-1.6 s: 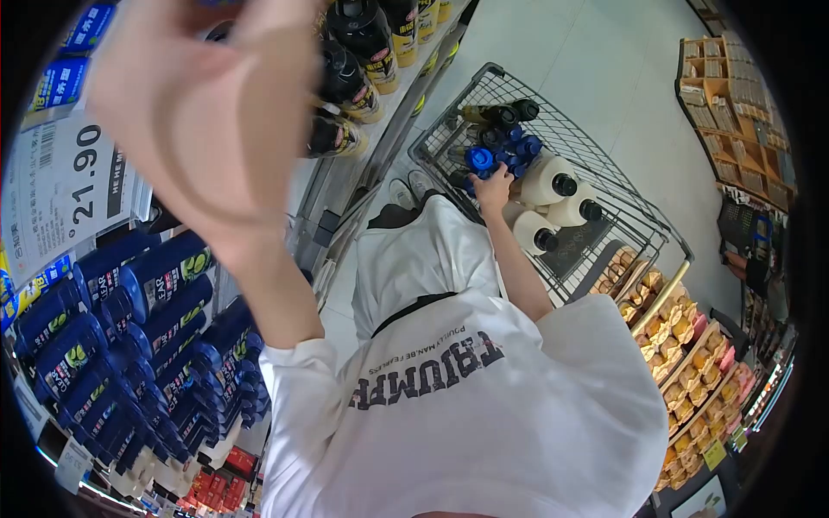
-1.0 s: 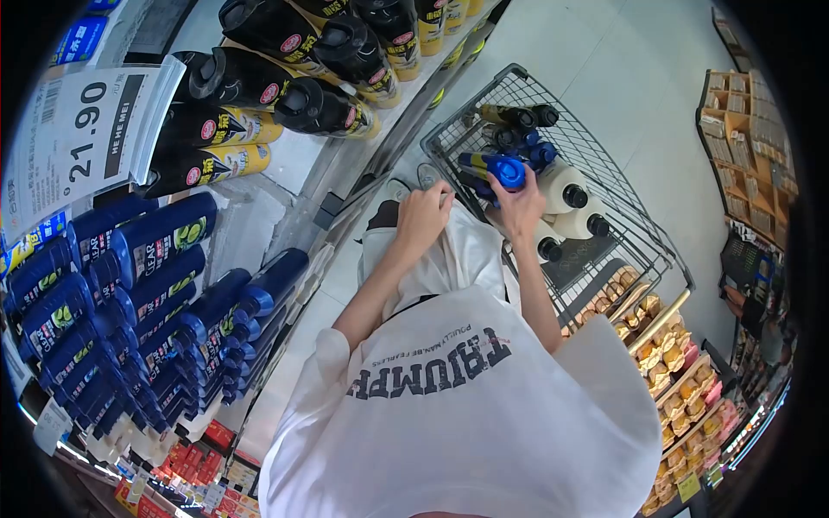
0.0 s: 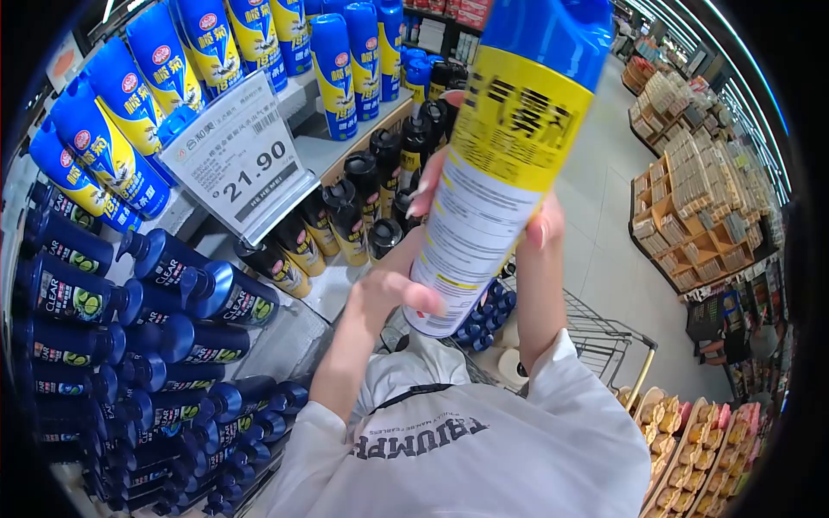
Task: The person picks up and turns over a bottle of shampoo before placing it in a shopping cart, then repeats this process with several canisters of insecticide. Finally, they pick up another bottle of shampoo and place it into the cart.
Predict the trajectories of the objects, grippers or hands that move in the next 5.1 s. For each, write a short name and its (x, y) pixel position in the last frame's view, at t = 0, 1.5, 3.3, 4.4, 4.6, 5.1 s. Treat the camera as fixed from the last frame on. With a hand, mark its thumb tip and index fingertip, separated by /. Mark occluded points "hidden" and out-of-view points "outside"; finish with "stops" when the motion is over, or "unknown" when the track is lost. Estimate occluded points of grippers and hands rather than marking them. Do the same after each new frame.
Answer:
blue and yellow insecticide canister: (503, 162) (317, 61) hidden hidden hidden hidden
black and yellow insecticide canister: hidden hidden hidden (470, 290) (476, 291) (448, 311)
left hand: (427, 305)/(487, 244) (348, 93)/(305, 77) unknown
right hand: (523, 236)/(452, 120) (306, 73)/(318, 19) unknown

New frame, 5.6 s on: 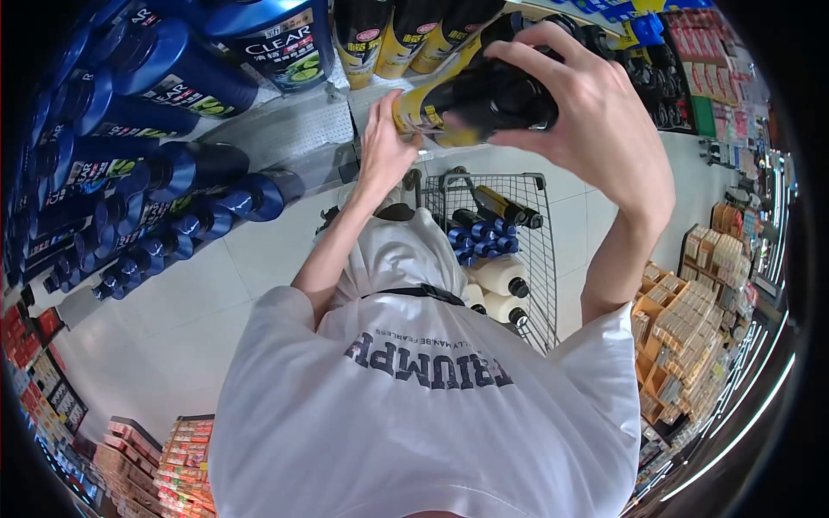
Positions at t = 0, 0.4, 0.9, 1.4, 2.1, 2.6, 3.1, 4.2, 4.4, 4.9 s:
black and yellow insecticide canister: (473, 106) (440, 67) (423, 70) (429, 74) (425, 69) stops
black and yellow insecticide canister: (499, 205) (499, 205) (499, 205) (499, 205) (502, 206) (496, 203) (537, 231) (426, 100) (397, 92) (373, 82)
left hand: (421, 133)/(399, 92) (425, 114)/(404, 83) (426, 112)/(400, 82) (429, 108)/(404, 85) (431, 152)/(420, 135) (426, 206)/(434, 197) (463, 206)/(478, 186) (361, 131)/(399, 135) (366, 128)/(396, 129) (385, 124)/(396, 115)
right hand: (512, 127)/(498, 52) (496, 65)/(466, 22) (489, 54)/(477, 20) (519, 61)/(518, 39) (513, 224)/(530, 204) (511, 222)/(519, 203) (571, 258)/(572, 221) (436, 124)/(363, 75) (418, 94)/(368, 59) (381, 75)/(345, 60)

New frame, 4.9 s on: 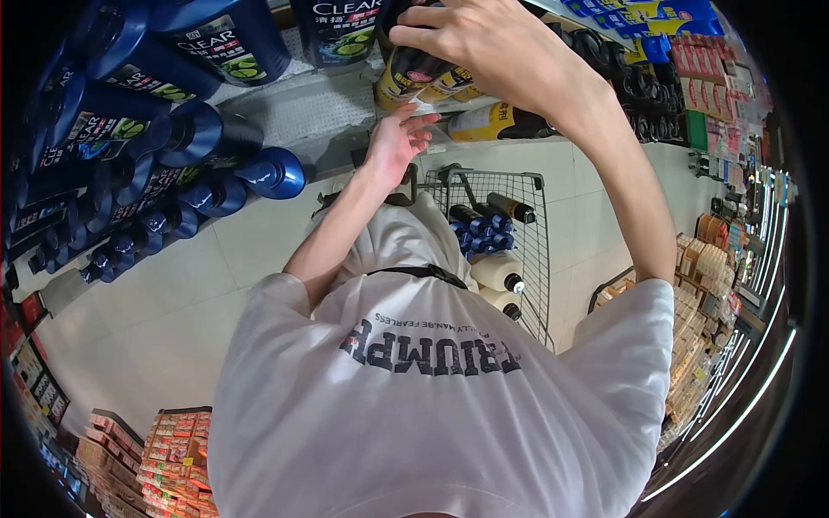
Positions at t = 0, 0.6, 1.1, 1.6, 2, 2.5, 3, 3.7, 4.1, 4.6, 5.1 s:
black and yellow insecticide canister: (510, 207) (510, 207) (510, 207) (509, 207) (516, 205) (533, 254) (494, 187) (472, 132) (467, 127) (472, 121) (472, 121)
wire shopping cart: (497, 253) (497, 253) (497, 253) (497, 253) (497, 253) (497, 253) (497, 253) (497, 253) (497, 253) (497, 253) (484, 288)
left hand: (410, 112)/(419, 104) (428, 113)/(430, 113) (480, 179)/(474, 181) (456, 240)/(451, 234) (467, 230)/(460, 232) (502, 201)/(497, 220) (421, 155)/(435, 157) (415, 134)/(412, 131) (419, 131)/(416, 133) (416, 127)/(434, 136) (419, 142)/(425, 148)
right hand: (444, 59)/(411, 38) (440, 54)/(434, 41) (567, 234)/(560, 206) (513, 204)/(529, 214) (521, 217)/(533, 205) (579, 289)/(569, 252) (535, 231)/(530, 175) (501, 144)/(460, 117) (507, 132)/(470, 114) (467, 219)/(473, 202) (438, 312)/(440, 312)

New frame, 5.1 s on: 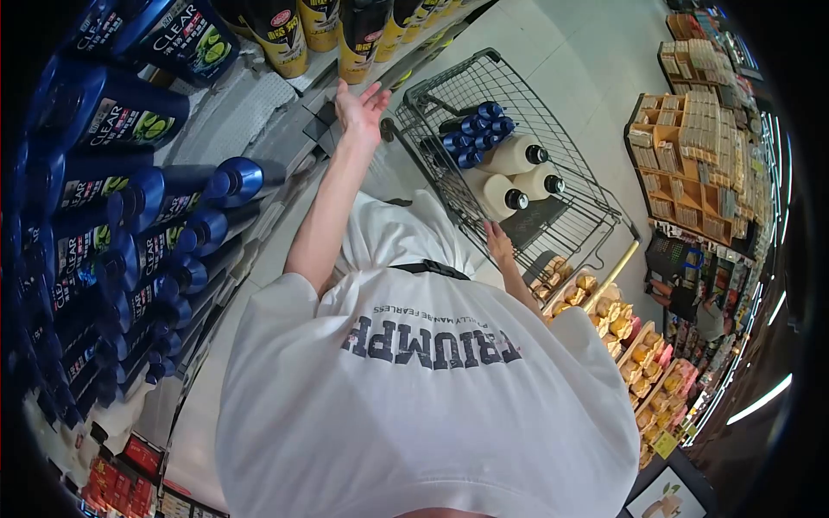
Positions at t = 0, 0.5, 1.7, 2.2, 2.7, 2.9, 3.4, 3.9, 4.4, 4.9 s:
wire shopping cart: (512, 175) (516, 205) (470, 279) (456, 287) (435, 255) (425, 248) stops
dark blue pump shampoo bottle: (490, 113) (490, 113) (490, 113) (490, 113) (490, 113) (411, 211) (406, 203) (404, 196) (397, 128) (163, 108)
left hand: (344, 81)/(358, 84) (420, 258)/(420, 259) (371, 177)/(358, 186) (352, 191)/(341, 200) (338, 189)/(331, 199) (338, 192)/(330, 201) (334, 189)/(328, 197) (332, 181)/(325, 191) stops
right hand: (483, 222)/(488, 222) (484, 247)/(489, 242) (441, 348)/(445, 333) (418, 362)/(422, 351) (414, 227)/(416, 237) (410, 206)/(418, 221) (409, 205)/(419, 196) (406, 198)/(417, 191) (410, 173)/(438, 149) (183, 138)/(178, 102)

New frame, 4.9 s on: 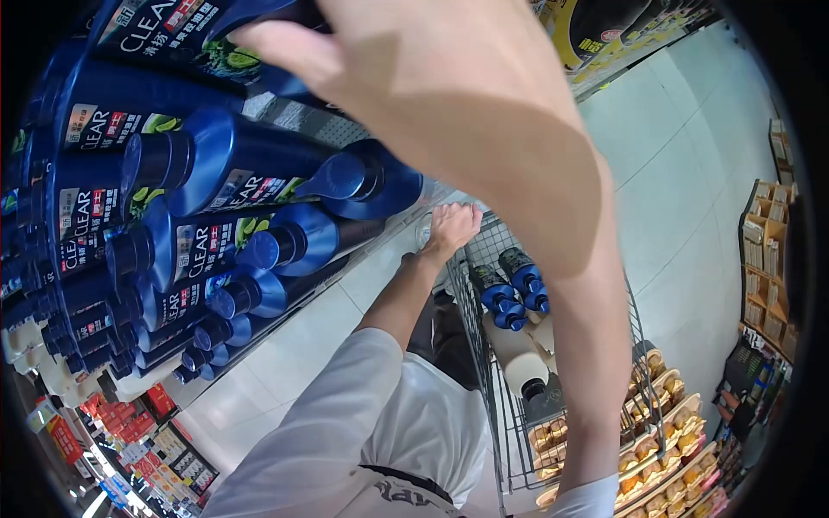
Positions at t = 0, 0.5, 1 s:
dark blue pump shampoo bottle: (278, 58) (232, 58) (280, 43)
right hand: (283, 47)/outside (241, 67)/(268, 20) (341, 61)/(382, 13)

